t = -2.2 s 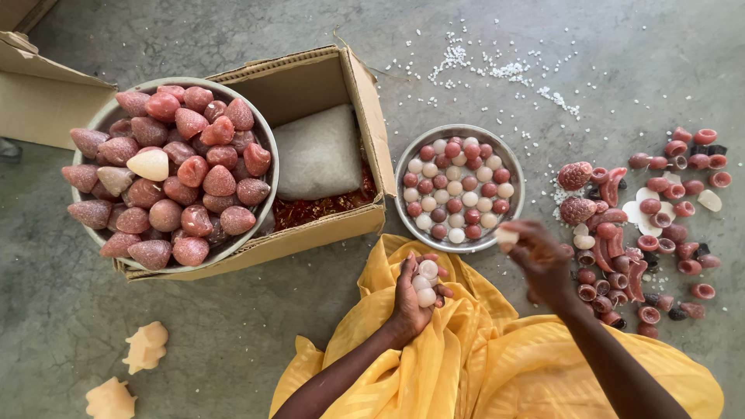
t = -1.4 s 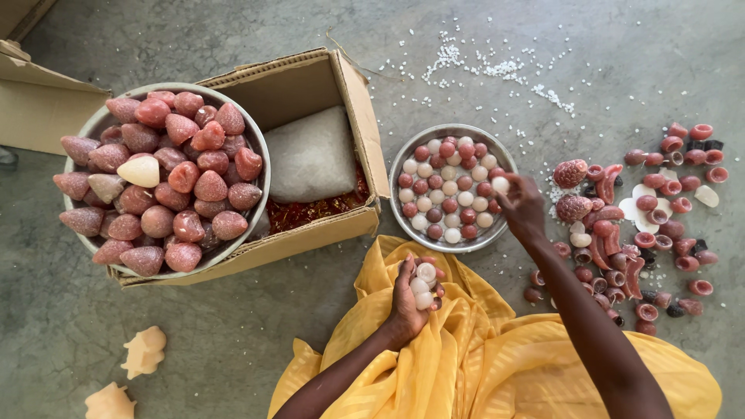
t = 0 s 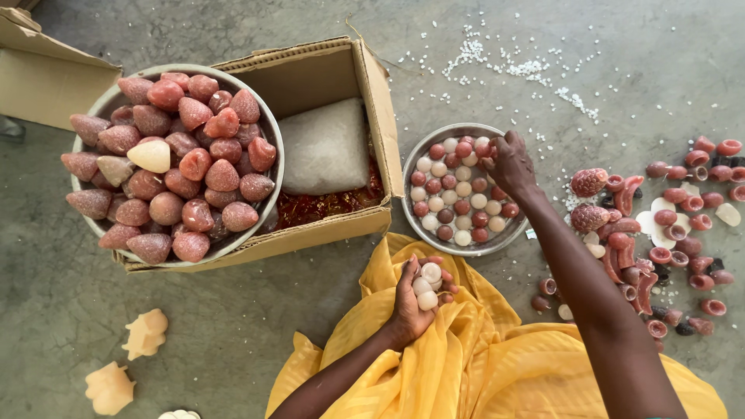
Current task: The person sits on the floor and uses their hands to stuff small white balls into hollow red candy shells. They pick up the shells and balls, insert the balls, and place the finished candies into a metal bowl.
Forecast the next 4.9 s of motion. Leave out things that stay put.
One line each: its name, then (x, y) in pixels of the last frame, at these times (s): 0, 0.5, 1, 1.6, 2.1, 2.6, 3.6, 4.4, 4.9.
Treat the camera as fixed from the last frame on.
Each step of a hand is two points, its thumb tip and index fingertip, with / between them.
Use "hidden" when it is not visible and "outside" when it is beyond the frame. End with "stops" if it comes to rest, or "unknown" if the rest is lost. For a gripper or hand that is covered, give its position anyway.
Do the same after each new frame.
handful of white balls: (427, 285) (426, 284) (428, 285) (422, 280) (421, 281) (424, 282) (482, 274) (472, 289) (469, 286)
white candy ball: hidden hidden (447, 287) (442, 277) (461, 235) (487, 150) stops
red candy shell: hidden hidden hidden hidden hidden hidden hidden (478, 246) (544, 193)
left hand: (411, 256)/(436, 263) (410, 259)/(434, 261) (417, 258)/(438, 262) (406, 256)/(428, 257) (406, 257)/(426, 259) (409, 257)/(429, 259) (472, 241)/(493, 249) (460, 248)/(491, 267) (473, 262)/(481, 263)
right hand: (482, 162)/(492, 147) (455, 267)/(455, 245) (483, 183)/(491, 165) (465, 233)/(455, 218) (471, 246)/(472, 226) (484, 160)/(493, 144) (503, 166)/(509, 151) (486, 257)/(478, 236) (540, 200)/(548, 187)

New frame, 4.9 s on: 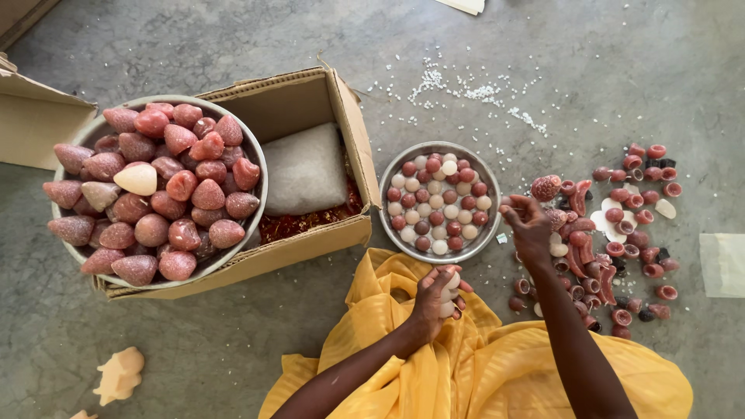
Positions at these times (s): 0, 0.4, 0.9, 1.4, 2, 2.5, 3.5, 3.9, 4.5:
red candy shell: (506, 201) (480, 194) (479, 187) (479, 187) hidden hidden hidden hidden hidden
white candy ball: hidden hidden (444, 268) (472, 220) (477, 189) stops
dark red candy shell: hidden hidden hidden hidden hidden hidden (504, 225) (481, 204) (481, 206)
left hand: (450, 269)/(456, 271) (441, 266)/(451, 264) (432, 263)/(443, 253) (429, 253)/(444, 249) (436, 258)/(444, 260) (437, 259)/(446, 263) (431, 263)/(443, 266) (431, 264)/(443, 267) (430, 265)/(444, 258)
right hand: (503, 209)/(509, 197) (478, 202)/(485, 186) (455, 275)/(448, 258) (480, 230)/(480, 213) (474, 198)/(484, 187) (473, 197)/(481, 181) (504, 224)/(506, 215) (477, 216)/(486, 198) (476, 216)/(487, 198)

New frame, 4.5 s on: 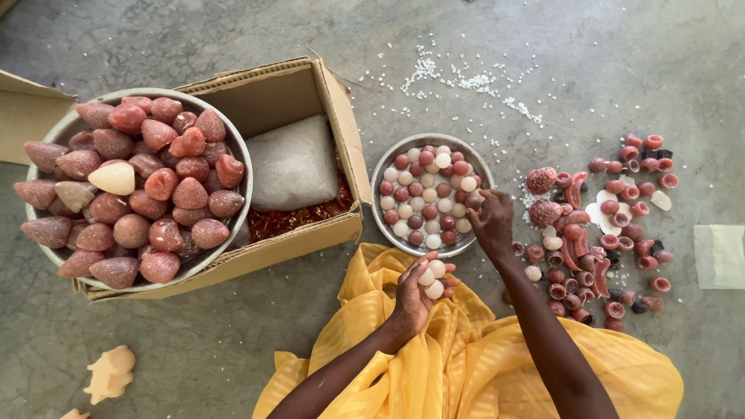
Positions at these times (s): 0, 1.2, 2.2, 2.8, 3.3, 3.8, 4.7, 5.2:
left hand: (422, 261)/(436, 254) (431, 263)/(440, 265) (430, 264)/(435, 272) (427, 257)/(440, 268) (428, 262)/(436, 267) (428, 264)/(433, 266) (423, 258)/(437, 263) (429, 262)/(436, 271)
right hand: (469, 211)/(480, 192) (570, 242)/(560, 231) (536, 241)/(549, 230) (472, 257)/(467, 249) (485, 257)/(490, 243) (494, 239)/(494, 230) (511, 238)/(494, 240) (550, 277)/(556, 267)

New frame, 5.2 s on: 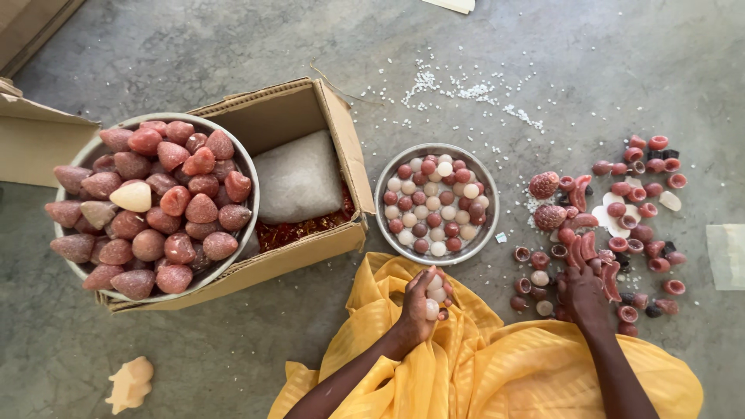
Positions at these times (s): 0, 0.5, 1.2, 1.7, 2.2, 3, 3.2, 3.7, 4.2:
white candy ball: hidden hidden (436, 292) (463, 260) (486, 235) (470, 224) stops
left hand: (431, 268)/(439, 276) (440, 271)/(437, 281) (438, 270)/(438, 279) (441, 271)/(447, 268) (439, 272)/(441, 270) (437, 271)/(438, 266) (439, 272)/(433, 261) (442, 278)/(435, 269) (440, 277)/(439, 277)
right hand: (558, 282)/(564, 270) (534, 251)/(540, 248) (469, 228)/(479, 216) (458, 288)/(450, 270) (480, 242)/(491, 228) (464, 231)/(477, 223) (454, 276)/(447, 257) (459, 269)/(461, 255) (454, 238)/(456, 220)

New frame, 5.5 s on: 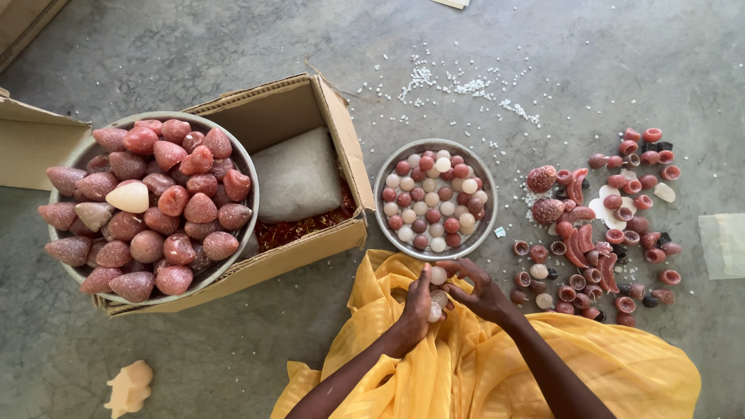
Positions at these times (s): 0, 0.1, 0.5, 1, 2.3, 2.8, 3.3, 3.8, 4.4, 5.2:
handful of white balls: (436, 303) (436, 303) (434, 303) (433, 295) (426, 288) (425, 288) (427, 287) (433, 300) (433, 303) hidden
white candy ball: hidden hidden hidden hidden (423, 272) (422, 272) (426, 270) (501, 220) (487, 208) (508, 241)
left hand: (424, 264)/(447, 278) (426, 264)/(446, 278) (432, 266)/(446, 275) (431, 265)/(435, 274) (413, 265)/(431, 273) (414, 264)/(428, 273) (415, 263)/(433, 274) (432, 274)/(441, 278) (444, 277)/(442, 277) (432, 223)/(436, 216)
right hand: (446, 289)/(441, 263) (446, 289)/(442, 263) (442, 287)/(441, 263) (515, 278)/(519, 263) (434, 237)/(434, 224) (434, 236)/(435, 222) (444, 265)/(442, 245) (501, 226)/(505, 214) (488, 213)/(490, 202) (506, 246)/(506, 237)

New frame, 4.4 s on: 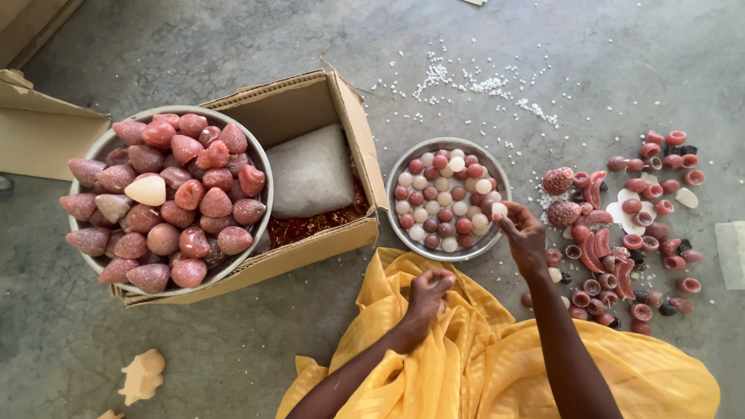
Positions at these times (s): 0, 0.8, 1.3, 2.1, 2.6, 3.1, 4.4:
white candy ball: (498, 211) (519, 244) (449, 229) stops
left hand: (453, 279)/(451, 279) (442, 225)/(446, 218) (435, 212)/(422, 209) (427, 227)/(428, 219) (433, 236)/(429, 224) (515, 245)/(513, 243) (459, 250)/(485, 268)
right hand: (499, 216)/(502, 205) (517, 250)/(518, 240) (450, 239)/(448, 220) (448, 238)/(448, 217) (446, 239)/(448, 215) (532, 236)/(538, 221) (508, 277)/(513, 261)

